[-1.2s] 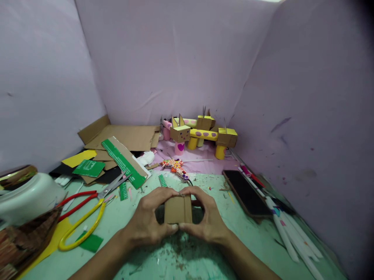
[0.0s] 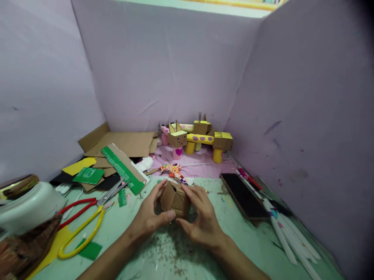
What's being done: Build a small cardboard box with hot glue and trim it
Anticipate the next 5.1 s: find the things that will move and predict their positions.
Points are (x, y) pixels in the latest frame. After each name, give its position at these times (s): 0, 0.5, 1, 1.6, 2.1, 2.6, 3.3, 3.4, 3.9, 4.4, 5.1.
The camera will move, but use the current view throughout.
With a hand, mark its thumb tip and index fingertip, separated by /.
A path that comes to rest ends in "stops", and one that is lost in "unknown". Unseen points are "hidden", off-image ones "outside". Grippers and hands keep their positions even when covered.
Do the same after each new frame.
small brown cardboard box: (175, 200) (174, 209) (174, 199) (176, 198) (177, 200) (178, 204) (177, 217) (177, 217) (167, 196) (143, 178) (153, 185)
left hand: (175, 211)/(168, 180) (163, 227)/(179, 192) (176, 209)/(163, 179) (179, 212)/(167, 180) (178, 210)/(172, 190) (175, 207)/(173, 186) (171, 241)/(183, 195) (174, 239)/(183, 195) (172, 210)/(163, 181) (153, 183)/(135, 169) (161, 198)/(149, 171)
right hand: (177, 215)/(181, 183) (185, 225)/(179, 180) (170, 213)/(179, 188) (177, 209)/(184, 186) (178, 212)/(180, 185) (187, 203)/(180, 182) (191, 206)/(183, 175) (192, 204)/(180, 176) (252, 182)/(252, 176) (246, 174)/(242, 178) (176, 173)/(177, 175)

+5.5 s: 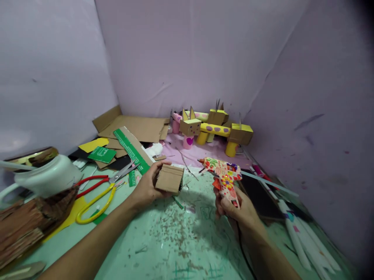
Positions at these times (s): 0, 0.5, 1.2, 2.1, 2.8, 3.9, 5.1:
small brown cardboard box: (170, 179) (168, 178) (167, 176) (168, 176) (170, 179) (171, 183) (174, 189)
colorful patterned hot glue gun: (223, 173) (220, 179) (205, 194) (204, 194) (208, 192) (212, 188) (207, 164)
left hand: (173, 194)/(170, 165) (170, 193)/(169, 163) (168, 189)/(166, 160) (169, 189)/(168, 160) (170, 191)/(170, 162) (172, 198)/(174, 165) (169, 204)/(177, 169)
right hand: (222, 197)/(218, 193) (226, 195)/(214, 188) (208, 212)/(199, 199) (208, 212)/(205, 212) (210, 209)/(205, 207) (213, 204)/(209, 203) (203, 171)/(205, 174)

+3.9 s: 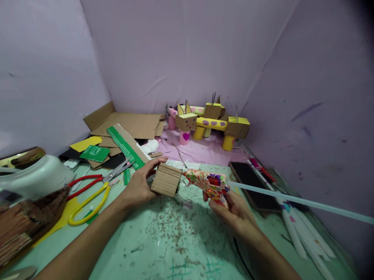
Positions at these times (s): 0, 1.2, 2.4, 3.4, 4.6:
small brown cardboard box: (167, 180) (169, 186) (189, 188) (182, 190) (183, 189)
colorful patterned hot glue gun: (208, 184) (202, 159) (172, 153) stops
left hand: (167, 195)/(169, 162) (165, 202)/(173, 166) (181, 201)/(182, 169) (181, 200)/(178, 174) (180, 200)/(176, 172)
right hand: (209, 200)/(205, 199) (198, 166)/(202, 169) (183, 204)/(193, 172) (183, 201)/(187, 174) (185, 200)/(187, 174)

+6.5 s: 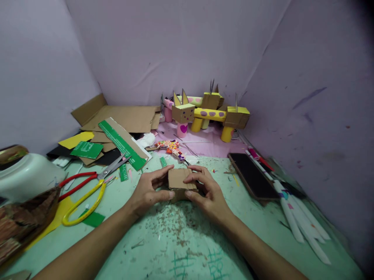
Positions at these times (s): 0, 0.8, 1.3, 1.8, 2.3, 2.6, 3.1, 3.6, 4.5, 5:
small brown cardboard box: (182, 183) (182, 182) (182, 183) (183, 185) (183, 185) (184, 187) (185, 190) (185, 190) (173, 178) (187, 189)
left hand: (175, 194)/(174, 165) (172, 193)/(175, 186) (171, 192)/(178, 190) (175, 195)/(179, 182) (179, 184)/(174, 171) (179, 185)/(176, 171) (181, 191)/(179, 176) (179, 185)/(180, 174) (166, 162)/(165, 163) (184, 181)/(176, 173)
right hand: (186, 191)/(184, 184) (184, 191)/(185, 186) (185, 192)/(184, 186) (187, 186)/(186, 179) (178, 208)/(182, 169) (178, 205)/(184, 171) (180, 210)/(186, 176) (180, 210)/(186, 176) (212, 164)/(198, 159) (191, 184)/(186, 168)

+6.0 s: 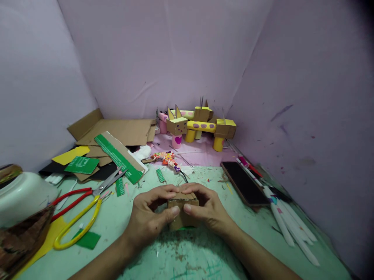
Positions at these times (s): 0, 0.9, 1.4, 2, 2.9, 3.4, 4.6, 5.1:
small brown cardboard box: (183, 211) (182, 205) (180, 197) (179, 202) (180, 193) (179, 197) (150, 177) (158, 178)
colorful patterned hot glue gun: (166, 158) (166, 158) (166, 158) (166, 158) (166, 158) (166, 158) (178, 142) (193, 182)
left hand: (177, 209)/(175, 198) (177, 202)/(174, 195) (176, 204)/(175, 197) (177, 213)/(175, 215) (175, 200)/(165, 193) (180, 213)/(177, 176) (148, 178)/(143, 168) (159, 184)/(148, 169)
right hand: (184, 209)/(183, 195) (182, 205)/(181, 190) (183, 201)/(182, 195) (183, 210)/(183, 209) (185, 205)/(190, 169) (184, 215)/(179, 171) (173, 157)/(175, 155) (190, 197)/(188, 197)

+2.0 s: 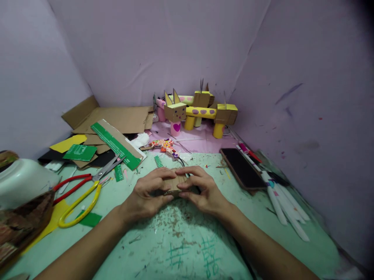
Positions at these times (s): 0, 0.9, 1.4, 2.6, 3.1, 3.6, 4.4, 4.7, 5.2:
small brown cardboard box: (175, 185) (176, 177) (176, 181) (146, 163) (155, 164) (156, 163) stops
colorful patterned hot glue gun: (164, 146) (164, 146) (164, 146) (174, 128) (188, 166) (184, 171) (186, 171) stops
left hand: (173, 195)/(171, 197) (171, 183)/(161, 177) (176, 195)/(174, 161) (144, 163)/(140, 154) (155, 169)/(145, 156) unknown
right hand: (179, 193)/(179, 192) (181, 188)/(187, 155) (180, 197)/(175, 156) (171, 143)/(173, 141) (186, 180)/(184, 181) (183, 183)/(178, 180) (183, 184)/(179, 183) (183, 184)/(179, 186) (185, 183)/(182, 186)

